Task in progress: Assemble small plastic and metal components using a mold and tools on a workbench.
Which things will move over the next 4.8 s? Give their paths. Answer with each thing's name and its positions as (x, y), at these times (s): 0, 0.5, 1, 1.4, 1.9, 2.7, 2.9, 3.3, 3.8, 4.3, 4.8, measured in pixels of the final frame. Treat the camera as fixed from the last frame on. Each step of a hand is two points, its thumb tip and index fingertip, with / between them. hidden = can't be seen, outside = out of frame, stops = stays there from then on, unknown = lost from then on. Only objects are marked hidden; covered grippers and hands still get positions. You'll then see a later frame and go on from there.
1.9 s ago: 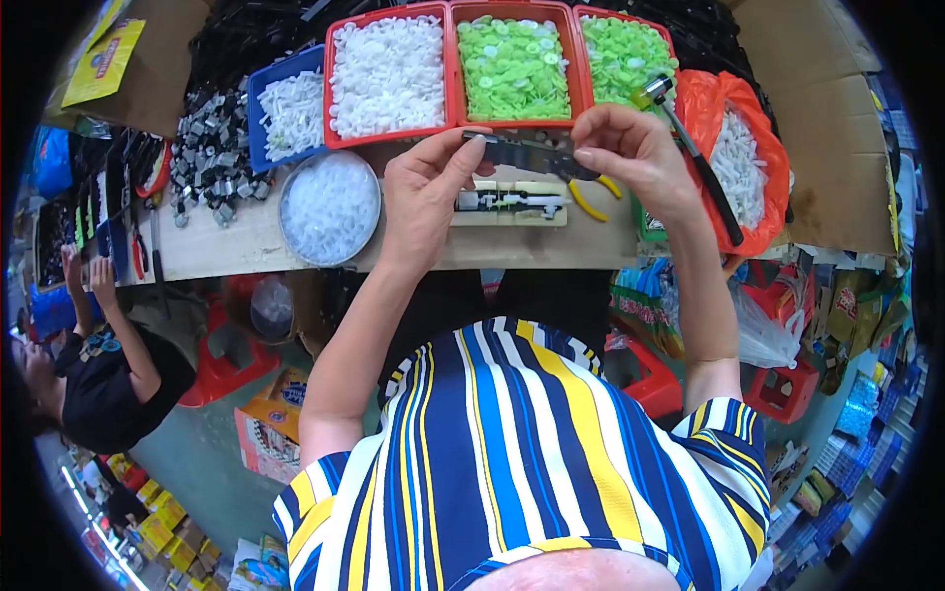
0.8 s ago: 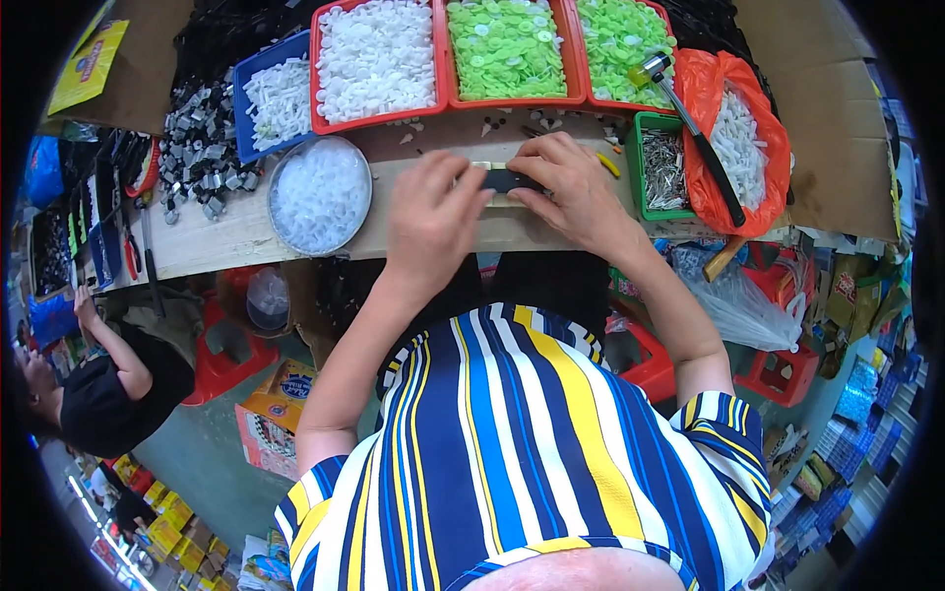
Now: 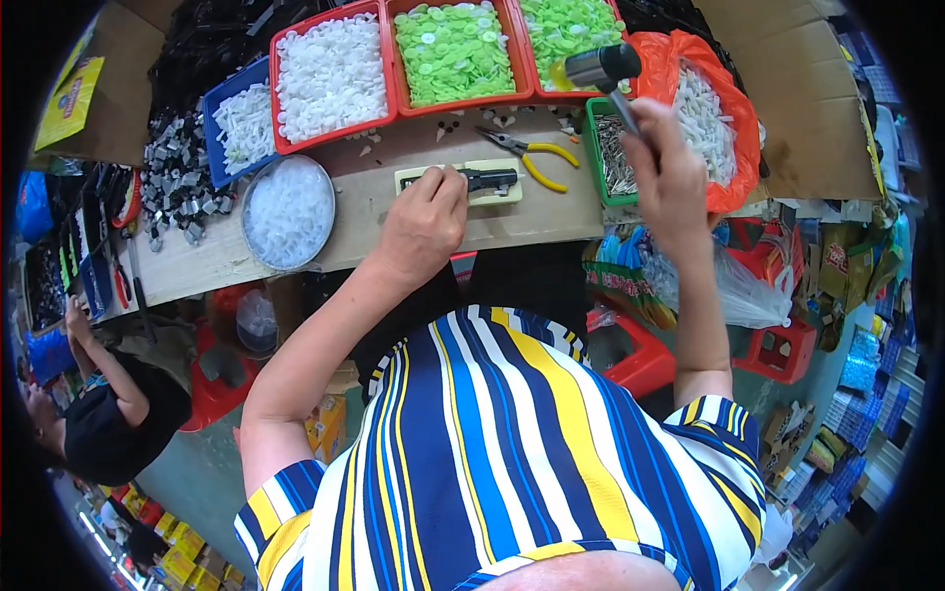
black plastic cover: (464, 180) (468, 178) (460, 176) (438, 178) (465, 180) (455, 159) (440, 165) (428, 182) (458, 207) (408, 277) hidden
black-handled mallet: (638, 136) (576, 203) (532, 173) (538, 197) (606, 211) (659, 118) stops
yellow-handled pliers: (529, 151) (529, 151) (529, 151) (529, 151) (529, 151) (529, 151) (533, 150) (527, 163) (529, 212) (515, 195) (533, 153)
left hand: (452, 205)/(458, 176) (460, 206)/(466, 178) (471, 226)/(478, 195) (439, 222)/(444, 201) (463, 208)/(471, 187) (460, 181)/(458, 135) (458, 189)/(443, 158) (447, 182)/(440, 169) (475, 206)/(474, 223) (433, 237)/(450, 265) (306, 129)/(307, 118)
right hand: (619, 138)/(624, 109) (564, 198)/(538, 160) (513, 183)/(475, 144) (523, 193)/(497, 159) (583, 196)/(578, 165) (554, 184)/(557, 165) (550, 179)/(549, 165) (551, 181)/(540, 165) (548, 228)/(541, 218) (541, 217)/(526, 199) (552, 180)/(555, 151)

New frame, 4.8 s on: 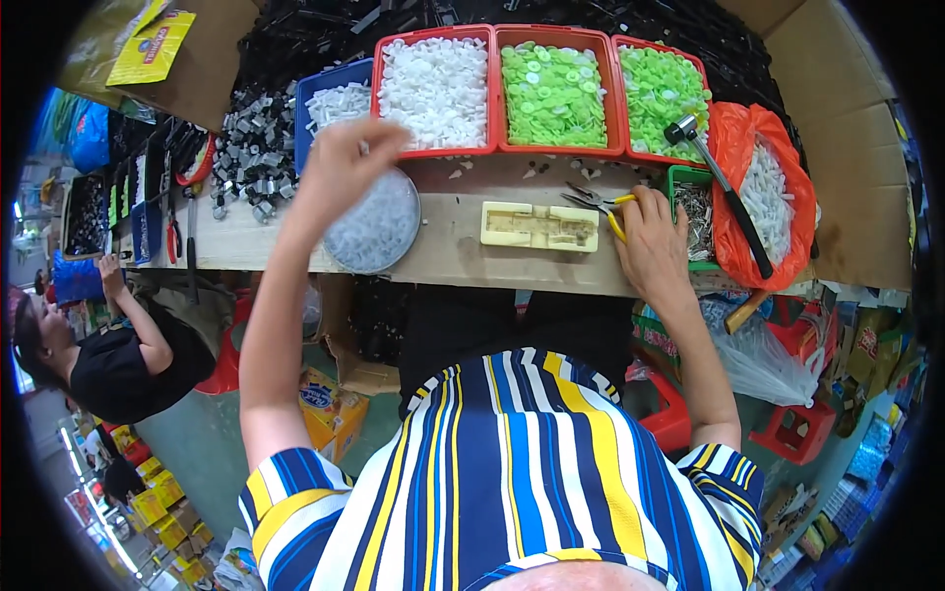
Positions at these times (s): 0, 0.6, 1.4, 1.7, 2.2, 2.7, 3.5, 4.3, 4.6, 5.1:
black plastic housing: hidden hidden (538, 190) (535, 209) (527, 222) (527, 222) (522, 223) (540, 225) (551, 225) (551, 225)
small metal clip: hidden hidden hidden hidden hidden (285, 183) (501, 219) stops
left hand: (399, 143)/(400, 132) (349, 30)/(340, 18) (414, 222)/(416, 213) (294, 204)/(289, 188) (289, 191)/(284, 175) (269, 184)/(285, 168) (474, 213)/(477, 197) (493, 236)/(499, 220) (436, 129)/(436, 113) (412, 76)/(406, 74)
right hand: (620, 233)/(627, 206) (614, 246)/(623, 210) (553, 242)/(548, 228) (564, 244)/(554, 225) (564, 242)/(543, 225) (558, 236)/(543, 219) (515, 231)/(519, 210) (658, 223)/(664, 206) (686, 230)/(688, 224) (687, 229)/(691, 227)

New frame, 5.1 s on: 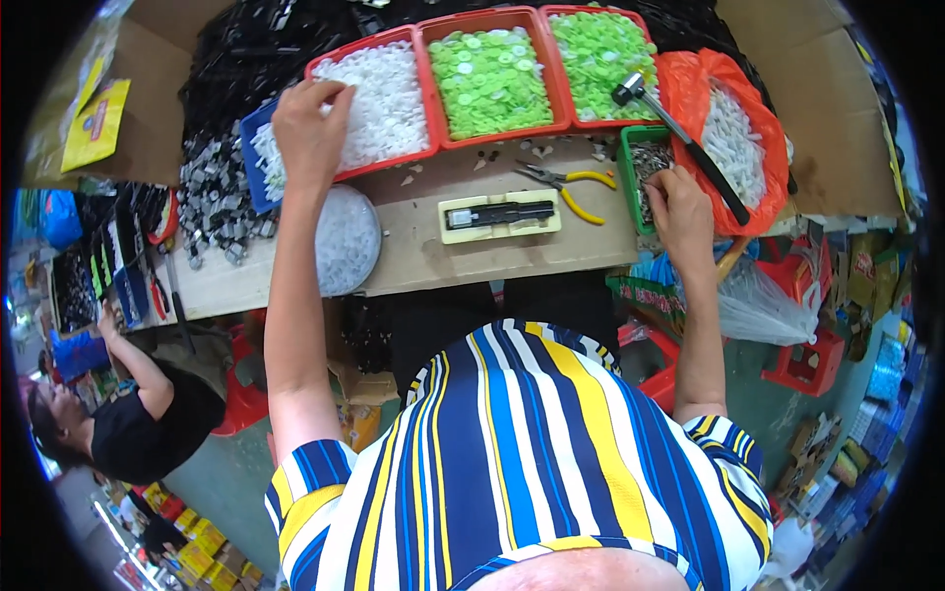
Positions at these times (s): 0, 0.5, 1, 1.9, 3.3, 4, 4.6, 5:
white plastic gear: hidden (510, 187) (509, 211) (497, 217) (481, 213) (482, 215) (482, 215) hidden
thin metal pin: hidden (523, 193) (519, 212) (499, 216) (484, 212) hidden hidden hidden
left hand: (349, 91)/(342, 90) (490, 189)/(501, 180) (498, 207)/(504, 199) (498, 226)/(493, 200) (485, 242)/(483, 221) (495, 100)/(493, 87) (481, 92)/(481, 82) (512, 163)/(516, 156)
right hand: (654, 190)/(658, 187) (538, 199)/(547, 194) (531, 213)/(542, 205) (510, 218)/(513, 209) (504, 210)/(512, 201) (653, 182)/(654, 177) (643, 170)/(647, 165) (600, 170)/(602, 165)

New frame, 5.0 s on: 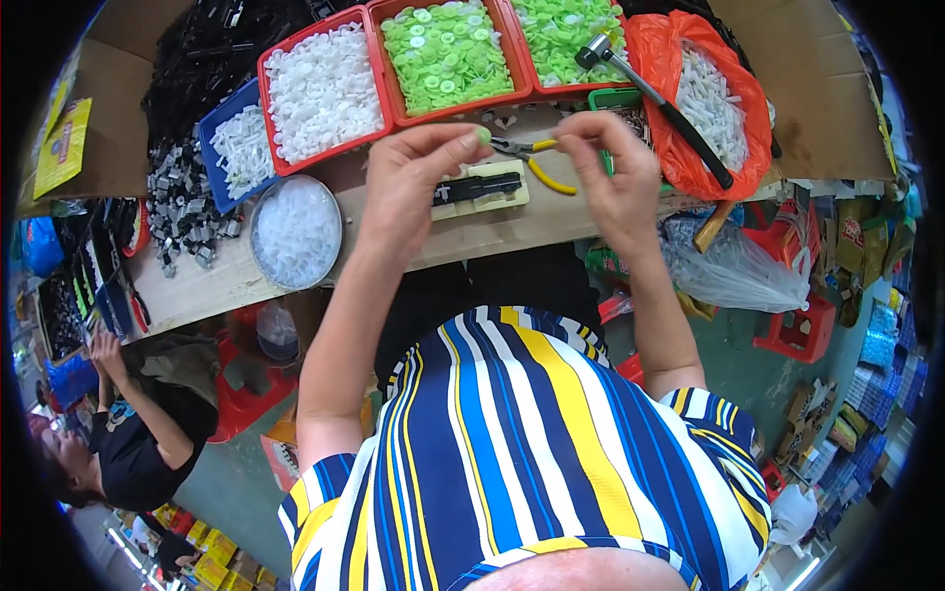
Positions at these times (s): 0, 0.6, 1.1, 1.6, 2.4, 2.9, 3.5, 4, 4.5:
black plastic housing: (470, 188) (470, 188) hidden hidden (447, 192) (449, 192) (446, 191) (450, 191) (475, 188)
green plastic gear: (483, 136) (501, 155) (493, 164) (487, 164) (458, 190) (457, 191) hidden hidden hidden
thin metal pin: (552, 140) (506, 161) (496, 167) (489, 166) hidden hidden hidden hidden hidden
left hand: (471, 135)/(477, 128) (493, 158)/(499, 151) (484, 161)/(495, 159) (468, 166)/(480, 160) (451, 224)/(446, 205) (450, 229)/(456, 205) (444, 228)/(461, 202) (445, 227)/(451, 205) (506, 118)/(505, 104)
right hand: (568, 136)/(569, 130) (507, 169)/(517, 156) (505, 170)/(511, 158) (493, 178)/(500, 162) (471, 192)/(469, 183) (470, 195)/(468, 185) (472, 194)/(471, 182) (475, 204)/(462, 184) (630, 151)/(634, 139)

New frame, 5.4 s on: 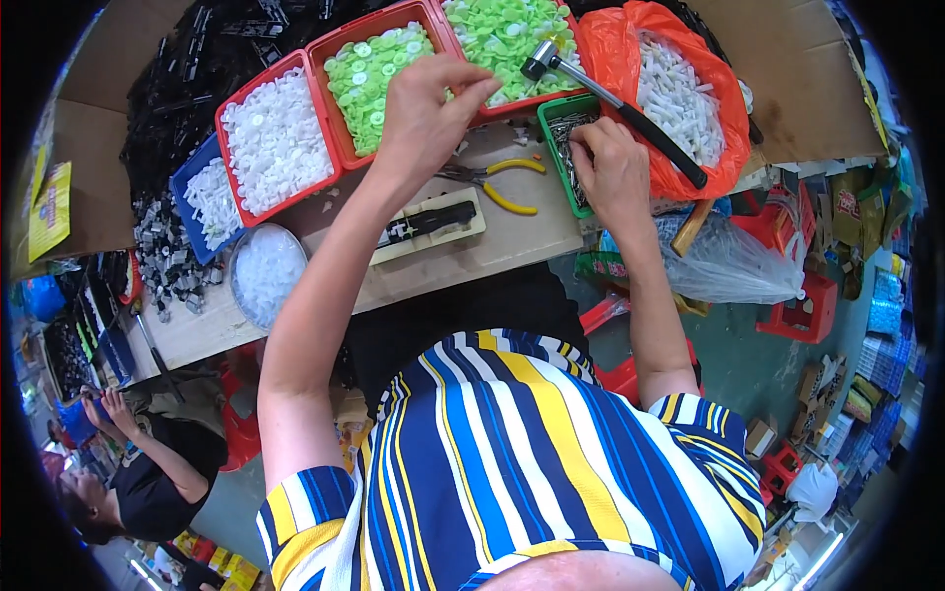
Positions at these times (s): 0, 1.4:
green plastic gear: (496, 78) (481, 189)
left hand: (494, 85)/(485, 77) (477, 187)/(483, 190)
right hand: (577, 145)/(579, 142) (502, 200)/(500, 188)

